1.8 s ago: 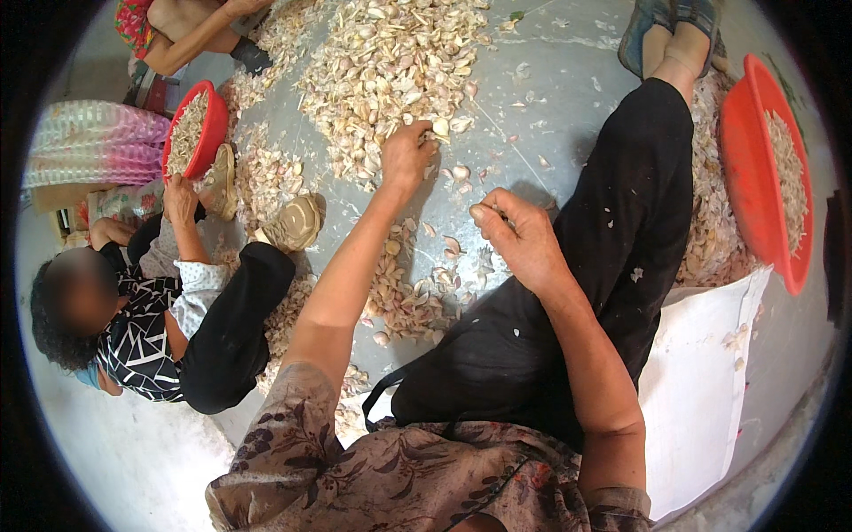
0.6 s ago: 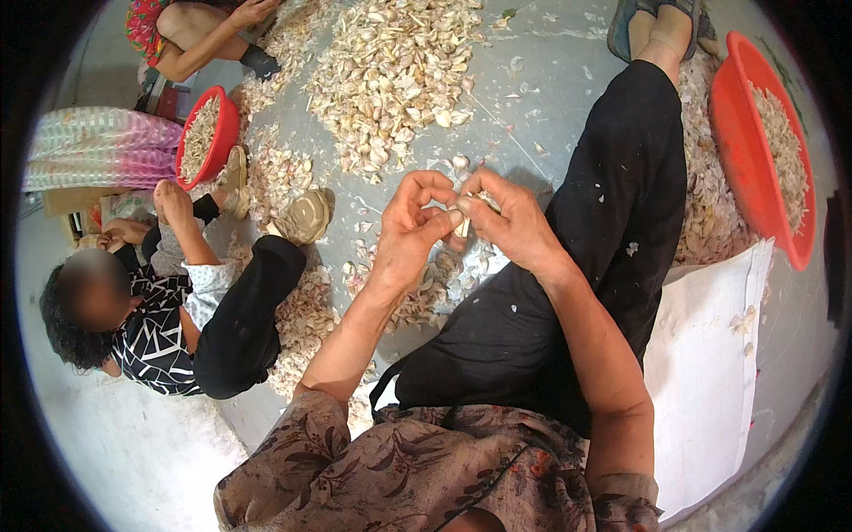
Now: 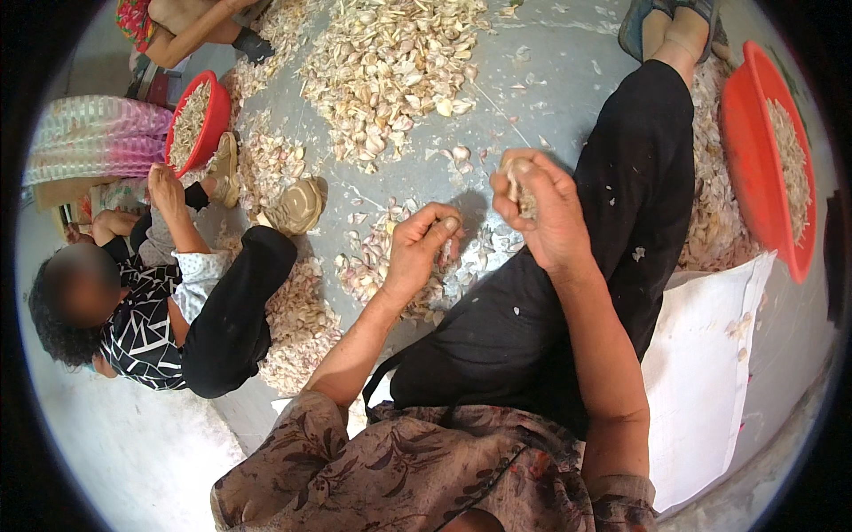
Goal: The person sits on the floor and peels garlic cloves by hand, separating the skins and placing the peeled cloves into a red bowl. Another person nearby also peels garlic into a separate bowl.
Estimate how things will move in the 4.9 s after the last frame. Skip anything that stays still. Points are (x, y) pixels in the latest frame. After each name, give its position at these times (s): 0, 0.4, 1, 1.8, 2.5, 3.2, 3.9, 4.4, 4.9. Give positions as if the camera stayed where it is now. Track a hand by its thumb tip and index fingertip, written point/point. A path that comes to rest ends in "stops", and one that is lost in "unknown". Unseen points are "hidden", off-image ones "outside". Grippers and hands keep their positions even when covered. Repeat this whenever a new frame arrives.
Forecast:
handful of peeled garlic cloves: (526, 202) (537, 188) (550, 200) hidden hidden hidden hidden hidden hidden
garlic clove: hidden hidden hidden (499, 161) (420, 226) (450, 217) (467, 214) (456, 209) (455, 214)
left hand: (456, 227)/(458, 221) (447, 131)/(444, 113) (454, 120)/(460, 109) (502, 180)/(507, 150) (424, 231)/(429, 215) (439, 209)/(444, 205) (464, 229)/(461, 220) (455, 220)/(448, 203) (446, 223)/(453, 202)
right hand: (516, 164)/(500, 166) (543, 146)/(525, 160) (553, 146)/(545, 157) unknown

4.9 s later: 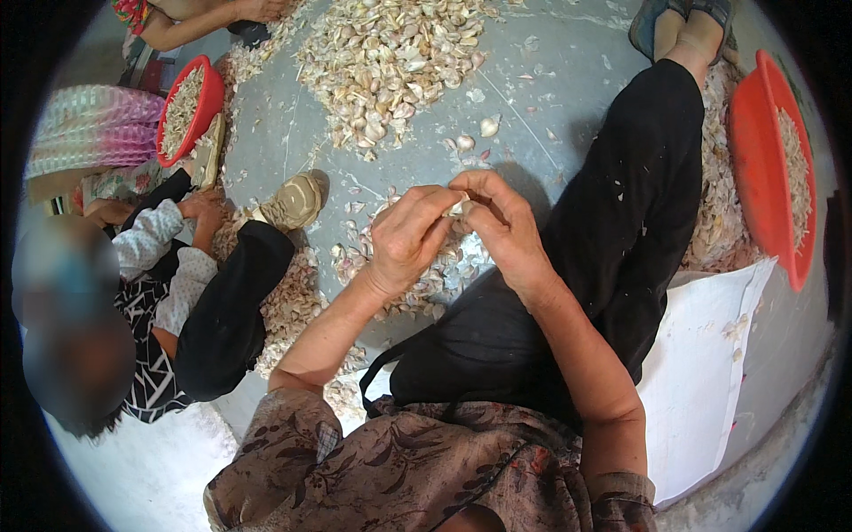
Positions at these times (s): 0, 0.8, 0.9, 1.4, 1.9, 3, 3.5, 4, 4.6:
garlic clove: (457, 207) (438, 201) (439, 197) (440, 207) (441, 217) (443, 229) hidden hidden hidden
plump garlic clove: (490, 125) (490, 125) (490, 125) (490, 125) (490, 125) (490, 125) (490, 125) (497, 121) (482, 181)
small garlic clove: (465, 142) (465, 142) (465, 142) (465, 142) (465, 142) (465, 142) (465, 138) (467, 129) (470, 114)
left hand: (446, 216)/(455, 194) (440, 204)/(452, 189) (426, 206)/(445, 194) (423, 194)/(437, 190) (442, 231)/(435, 206) (434, 242)/(428, 231) (468, 147)/(470, 129) (496, 134)/(496, 115) (476, 198)/(470, 168)
right hand: (465, 208)/(456, 191) (459, 190)/(459, 200) (443, 197)/(462, 211) (431, 222)/(448, 216) (440, 214)/(465, 212) (462, 191)/(449, 222) (475, 216)/(465, 210) (534, 154)/(524, 151) (489, 169)/(487, 173)

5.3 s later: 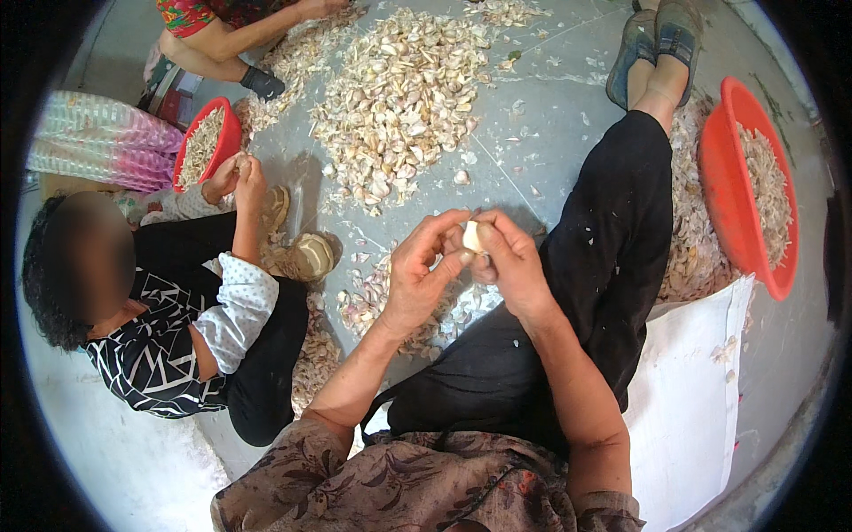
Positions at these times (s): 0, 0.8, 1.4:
plump garlic clove: (473, 237) (457, 244) (455, 259)
left hand: (468, 253)/(467, 227) (456, 258)/(470, 230) (449, 274)/(460, 251)
right hand: (481, 227)/(470, 233) (469, 250)/(465, 241) (466, 259)/(463, 252)

